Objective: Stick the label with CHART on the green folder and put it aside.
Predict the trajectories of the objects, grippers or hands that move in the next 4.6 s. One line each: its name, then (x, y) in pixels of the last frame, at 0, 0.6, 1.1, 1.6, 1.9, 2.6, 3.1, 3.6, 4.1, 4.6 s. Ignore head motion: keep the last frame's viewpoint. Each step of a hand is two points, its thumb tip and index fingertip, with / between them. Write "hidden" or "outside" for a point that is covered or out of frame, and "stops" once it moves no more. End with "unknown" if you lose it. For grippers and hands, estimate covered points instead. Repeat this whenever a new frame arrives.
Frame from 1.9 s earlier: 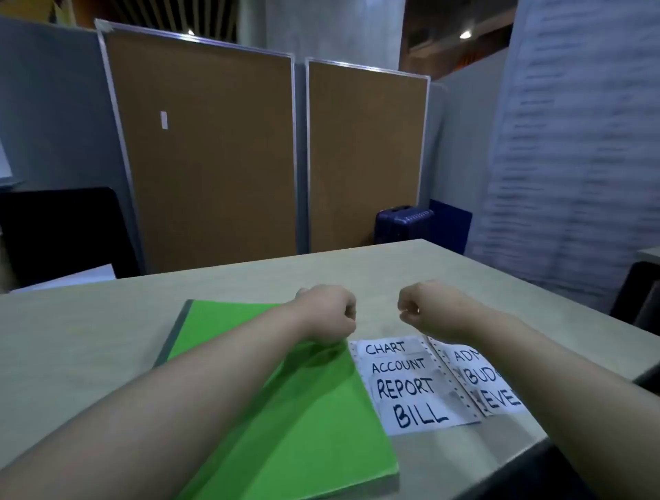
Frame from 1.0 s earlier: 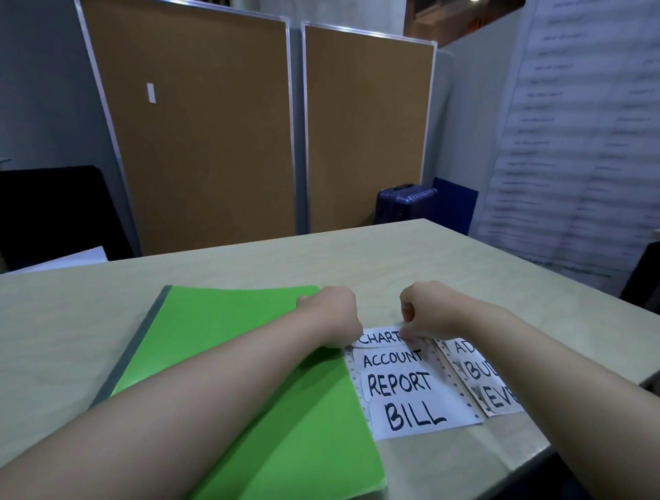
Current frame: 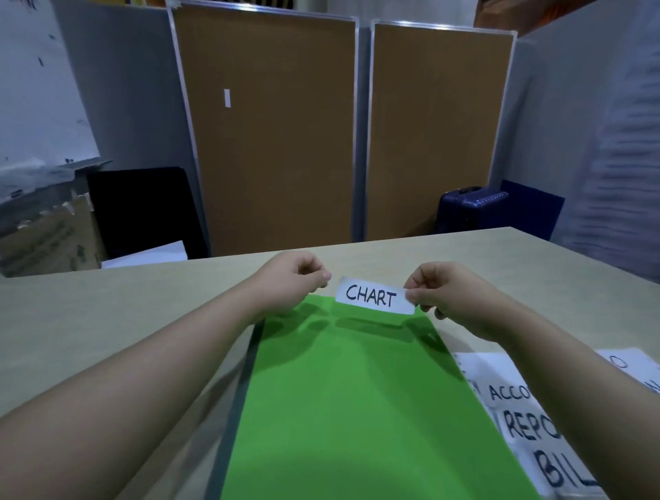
white CHART label: (374, 296) (311, 361) (310, 367) (306, 365) (302, 369) (303, 373) stops
left hand: (329, 272)/(327, 282) (276, 334)/(278, 341) (270, 343)/(263, 353) (274, 359)/(259, 363) (270, 360)/(256, 365) (276, 363)/(256, 366) stops
right hand: (407, 296)/(407, 297) (343, 355)/(347, 355) (340, 359)/(343, 362) (331, 352)/(342, 358) stops

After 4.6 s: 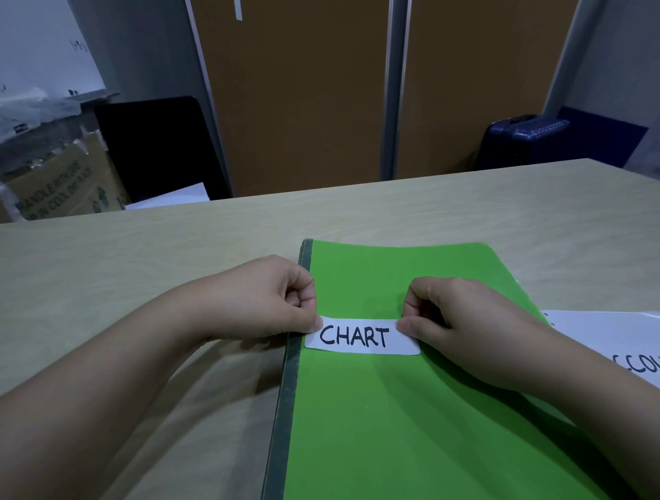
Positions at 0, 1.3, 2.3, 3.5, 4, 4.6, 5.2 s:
white CHART label: (362, 336) (365, 341) (364, 339) (363, 337) (341, 320) (416, 178) (549, 200)
green folder with gray spine: (428, 376) (428, 376) (428, 376) (424, 398) (424, 376) (479, 213) (594, 223)
left hand: (325, 324)/(307, 325) (328, 370)/(355, 336) (298, 340)/(329, 332) (328, 320)/(298, 294) (298, 307)/(289, 299) (363, 166)/(358, 157) (508, 196)/(497, 191)
right hand: (392, 314)/(410, 323) (417, 370)/(386, 343) (426, 363)/(414, 361) (429, 362)/(401, 315) (489, 298)/(476, 299) (598, 248)/(605, 204) outside

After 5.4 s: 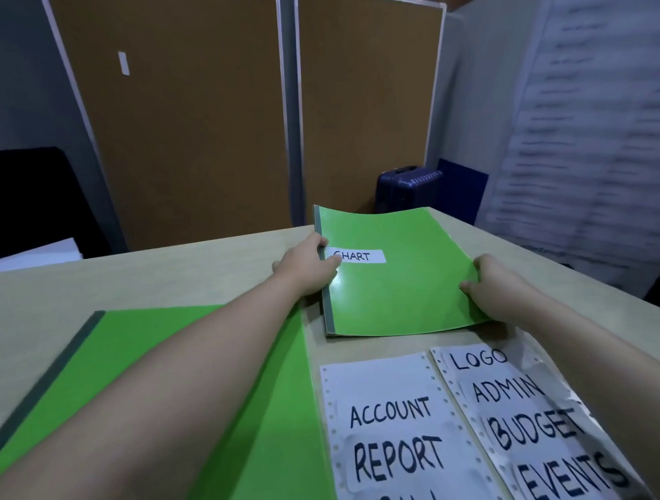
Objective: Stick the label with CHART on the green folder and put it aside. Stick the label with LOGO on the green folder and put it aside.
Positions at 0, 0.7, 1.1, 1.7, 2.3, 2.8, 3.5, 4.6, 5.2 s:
white LOGO label: (481, 358) (481, 358) (481, 358) (480, 355) (465, 343) (471, 326) (295, 302) (93, 437) (94, 437)
left hand: (338, 253)/(327, 244) (341, 261)/(326, 245) (407, 306)/(397, 295) (445, 340)/(427, 338) (433, 331)/(420, 331) (434, 317)/(427, 324) (243, 283)/(241, 298) (18, 437)/outside (12, 435)/(10, 445)
right hand: (461, 280)/(476, 268) (461, 279)/(475, 281) (509, 296)/(505, 300) (520, 340)/(526, 344) (511, 326)/(508, 333) (515, 306)/(514, 313) (344, 296)/(351, 300) (146, 411)/(166, 422) (144, 414)/(157, 427)

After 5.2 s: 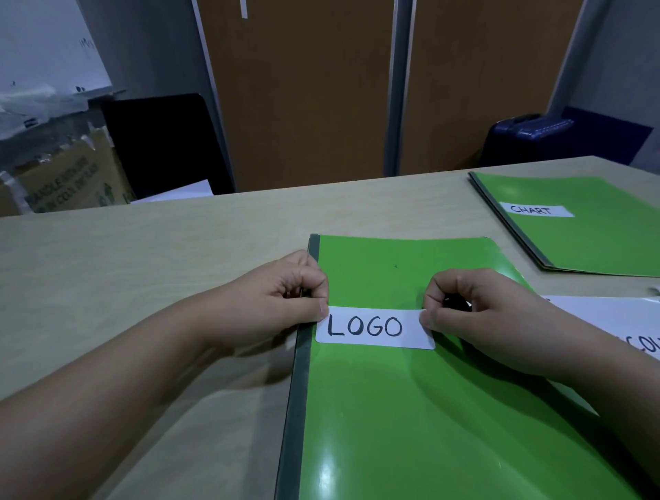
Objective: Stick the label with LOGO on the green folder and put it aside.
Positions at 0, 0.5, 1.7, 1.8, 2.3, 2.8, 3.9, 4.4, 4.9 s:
white LOGO label: (373, 327) (373, 329) (372, 329) (372, 329) (372, 330) (372, 330) (372, 329) (372, 329) (361, 333)
left hand: (333, 311)/(322, 320) (332, 313)/(321, 322) (333, 313)/(318, 323) (332, 313)/(317, 322) (332, 313)/(315, 321) (328, 317)/(316, 323) (328, 321)/(313, 314) (327, 318)/(340, 325) (350, 331)/(365, 335)
right hand: (414, 315)/(430, 327) (415, 317)/(431, 330) (416, 315)/(431, 325) (416, 315)/(431, 325) (416, 314)/(430, 325) (416, 315)/(431, 327) (414, 314)/(428, 326) (415, 316)/(430, 328) (380, 350)/(363, 342)

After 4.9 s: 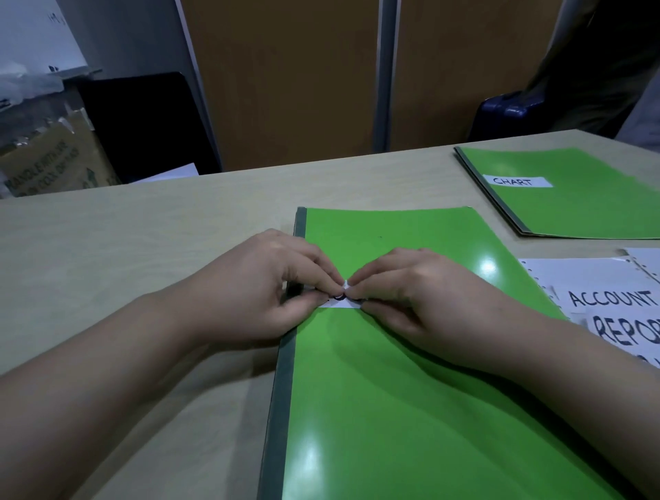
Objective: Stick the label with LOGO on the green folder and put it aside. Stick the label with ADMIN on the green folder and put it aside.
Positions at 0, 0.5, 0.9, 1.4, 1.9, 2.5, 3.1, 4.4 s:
white LOGO label: (345, 295) (358, 294) (355, 294) (355, 294) (334, 281) (299, 250) (439, 141) (524, 174)
green folder with gray spine: (412, 356) (412, 356) (412, 356) (412, 356) (396, 331) (366, 304) (494, 169) (563, 186)
green folder with gray spine: hidden hidden hidden hidden hidden (361, 439) (333, 289) (333, 289)
left hand: (334, 293)/(350, 297) (325, 323)/(358, 302) (306, 310)/(336, 296) (286, 266)/(298, 282) (313, 278)/(286, 277) (261, 221)/(259, 242) (419, 132)/(424, 148) outside/(645, 227)
right hand: (364, 309)/(348, 304) (394, 320)/(364, 304) (405, 310)/(384, 305) (423, 308)/(397, 299) (462, 262)/(438, 261) (468, 247)/(461, 252) (616, 209)/(621, 180) outside

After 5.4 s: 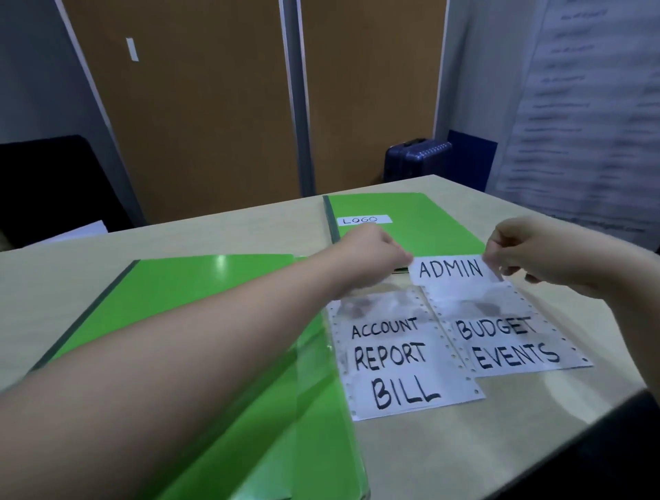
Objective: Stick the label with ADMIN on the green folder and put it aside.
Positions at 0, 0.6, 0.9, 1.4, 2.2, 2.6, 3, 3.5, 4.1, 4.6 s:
white ADMIN label: (453, 269) (263, 273) (234, 282) (179, 329) (176, 345) (168, 352) stops
green folder with gray spine: (175, 345) (211, 366) (229, 383) (228, 387) (192, 393) stops
left hand: (410, 253)/(398, 268) (124, 282)/(116, 267) (110, 308)/(116, 296) (111, 300)/(118, 295) (106, 326)/(103, 345) (73, 347)/(94, 353) (107, 352)/(87, 357) (92, 356)/(86, 361) (106, 357)/(80, 363) (107, 357)/(80, 364)
right hand: (487, 261)/(492, 268) (282, 267)/(285, 275) (246, 280)/(249, 285) (185, 322)/(188, 327) (179, 333)/(187, 341) (174, 340)/(184, 346) (179, 339)/(187, 345) (178, 335)/(190, 346) (180, 338)/(190, 349) (181, 340)/(186, 353)

